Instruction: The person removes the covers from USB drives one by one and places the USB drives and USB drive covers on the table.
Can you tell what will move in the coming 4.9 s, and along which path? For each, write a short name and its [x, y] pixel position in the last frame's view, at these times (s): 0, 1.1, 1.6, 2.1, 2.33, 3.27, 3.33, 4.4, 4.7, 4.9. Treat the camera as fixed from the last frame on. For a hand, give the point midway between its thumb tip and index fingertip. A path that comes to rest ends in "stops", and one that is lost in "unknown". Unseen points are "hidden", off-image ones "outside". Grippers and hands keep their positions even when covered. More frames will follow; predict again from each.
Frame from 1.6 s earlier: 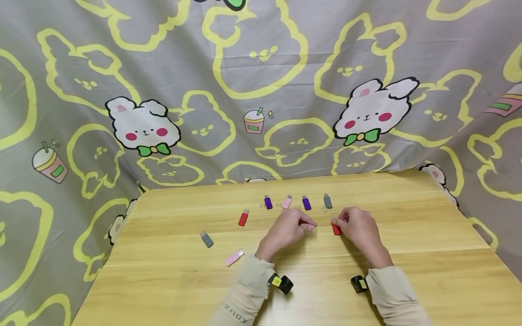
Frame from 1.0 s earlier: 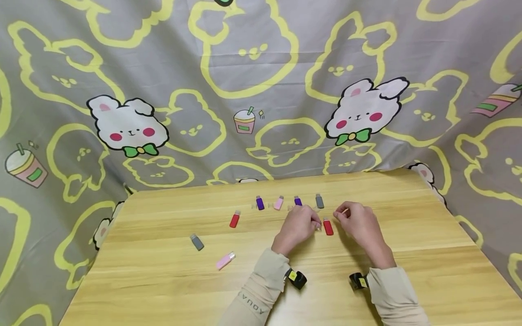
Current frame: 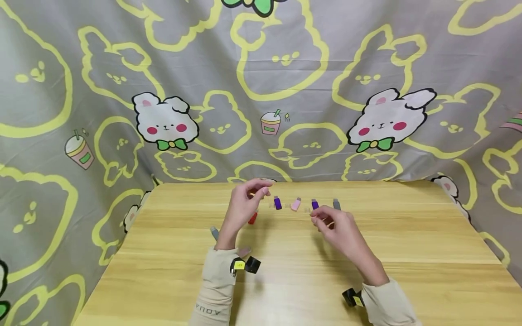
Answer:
pink USB drive: [243, 253] [241, 255] [258, 245] [287, 203] [292, 198] [291, 205] [291, 205] [297, 207] [320, 205] [323, 204]
clear USB cover: hidden hidden hidden [286, 213] [285, 206] [286, 204] [286, 204] [291, 205] [277, 197] [268, 192]
left hand: [270, 187] [239, 177] [247, 180] [276, 194] [287, 202] [288, 202] [288, 203] [292, 205] unknown
right hand: [312, 221] [240, 257] [256, 251] [285, 203] [291, 197] [290, 206] [290, 207] [298, 210] [321, 207] [326, 205]

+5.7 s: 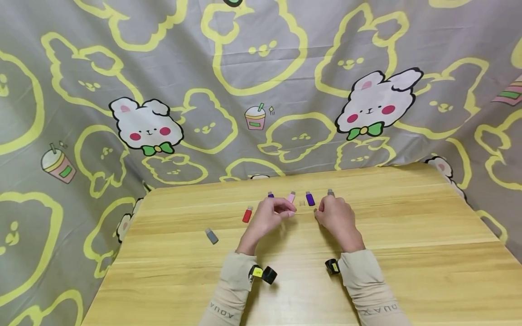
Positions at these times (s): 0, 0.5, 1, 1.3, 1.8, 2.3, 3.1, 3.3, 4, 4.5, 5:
red USB drive: [247, 216] [247, 216] [247, 216] [247, 216] [247, 216] [247, 216] [247, 213] [254, 212] [272, 202] [277, 199] [299, 196]
clear USB cover: [294, 213] [307, 223] stops
clear USB cover: [250, 207] [250, 207] [250, 207] [250, 207] [250, 207] [250, 207] [248, 210] [248, 211] [267, 200] [271, 198] [249, 188]
left hand: [295, 213] [307, 222] [312, 221] [300, 206] [234, 178] [225, 176] [228, 178] [232, 179] [264, 193] [274, 197] [253, 189]
right hand: [320, 216] [322, 214] [324, 209] [320, 209] [289, 206] [254, 211] [251, 221] [253, 218] [274, 203] [278, 201] [301, 199]

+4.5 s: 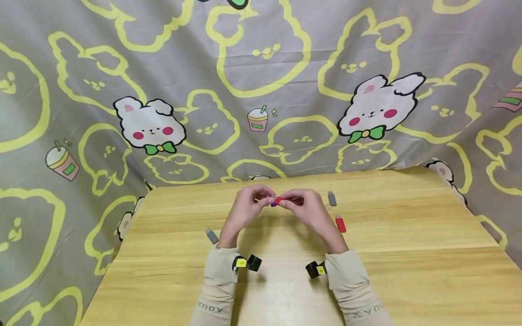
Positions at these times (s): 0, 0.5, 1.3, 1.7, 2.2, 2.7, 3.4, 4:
red USB drive: [277, 200] [300, 198] [293, 216] [291, 221] stops
clear USB cover: [272, 199] [250, 189] [256, 193] [258, 194] [266, 200] [286, 223] stops
left hand: [275, 198] [254, 189] [256, 193] [258, 194] [267, 200] [286, 223] [278, 210] [207, 178]
right hand: [279, 202] [302, 200] [299, 217] [297, 223] [298, 221] [298, 218] [294, 217] [245, 231]

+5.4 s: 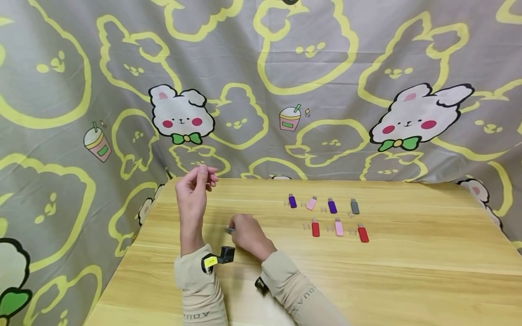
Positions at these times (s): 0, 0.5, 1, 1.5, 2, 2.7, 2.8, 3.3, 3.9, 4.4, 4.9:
gray USB drive: [231, 230] [263, 213] [290, 198] [293, 200] [308, 201] [297, 220] stops
clear USB cover: [227, 227] [258, 210] [285, 195] [288, 198] [263, 185] [273, 190] [274, 191] [281, 202] [288, 222] stops
left hand: [210, 169] [248, 179] [286, 196] [286, 194] [263, 184] [273, 191] [274, 192] [281, 203] [290, 223] [289, 220] [277, 190]
right hand: [232, 233] [262, 216] [291, 202] [295, 203] [310, 205] [301, 223] [301, 224] [301, 224] [326, 209] [336, 207] [337, 192]

